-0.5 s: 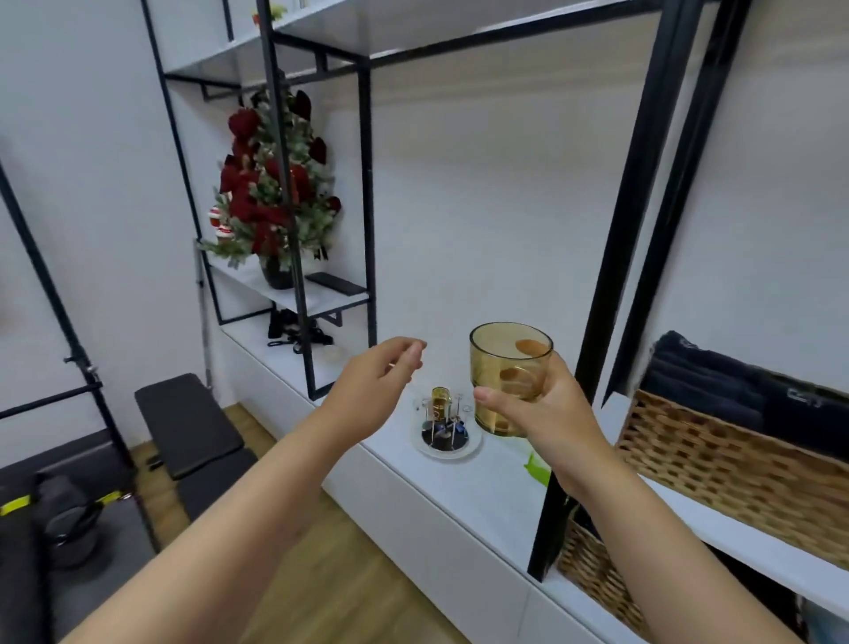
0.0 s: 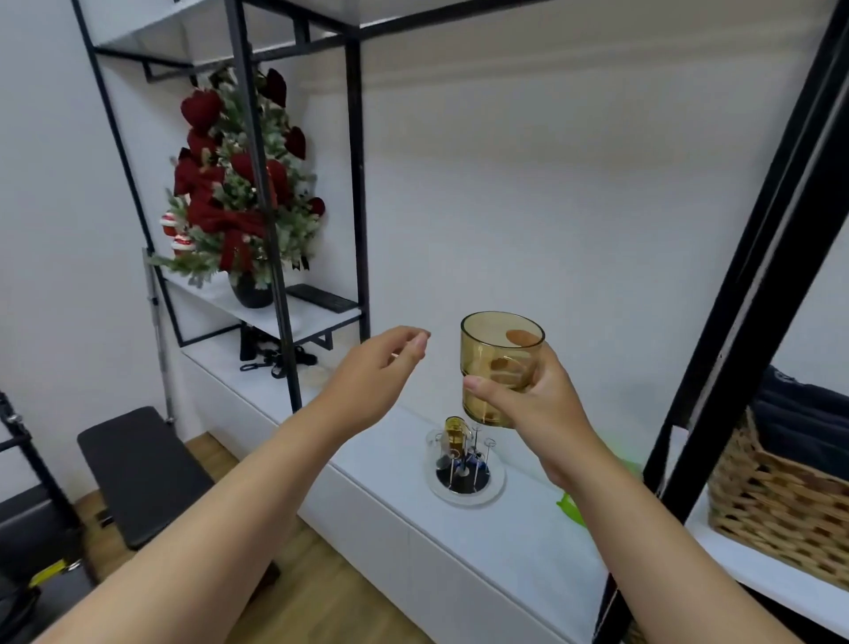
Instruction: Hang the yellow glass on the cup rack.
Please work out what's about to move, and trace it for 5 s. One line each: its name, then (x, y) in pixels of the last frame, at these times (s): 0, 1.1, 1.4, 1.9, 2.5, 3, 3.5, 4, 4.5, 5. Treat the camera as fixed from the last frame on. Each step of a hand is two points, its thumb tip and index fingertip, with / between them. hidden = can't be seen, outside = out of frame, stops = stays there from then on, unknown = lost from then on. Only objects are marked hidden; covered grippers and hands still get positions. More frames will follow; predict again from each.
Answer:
pale yellow drinking glass: (500, 368) (435, 273) (444, 279) (468, 342) (487, 404) (460, 440) (454, 445) (450, 455) (451, 460) (455, 461)
left hand: (422, 336)/(431, 335) (448, 271)/(437, 232) (447, 274)/(444, 238) (467, 341)/(466, 304) (442, 401)/(449, 390) (445, 438)/(451, 427) (442, 442)/(448, 432) (442, 443)/(447, 433) (441, 444)/(446, 436) (441, 448)/(447, 440)
right hand: (466, 384)/(501, 336) (420, 279)/(440, 260) (445, 293)/(462, 288) (491, 358)/(469, 350) (506, 404)/(500, 402) (460, 431)/(480, 419) (448, 442)/(468, 422) (442, 455)/(459, 434) (444, 461)/(458, 443) (448, 464)/(462, 445)

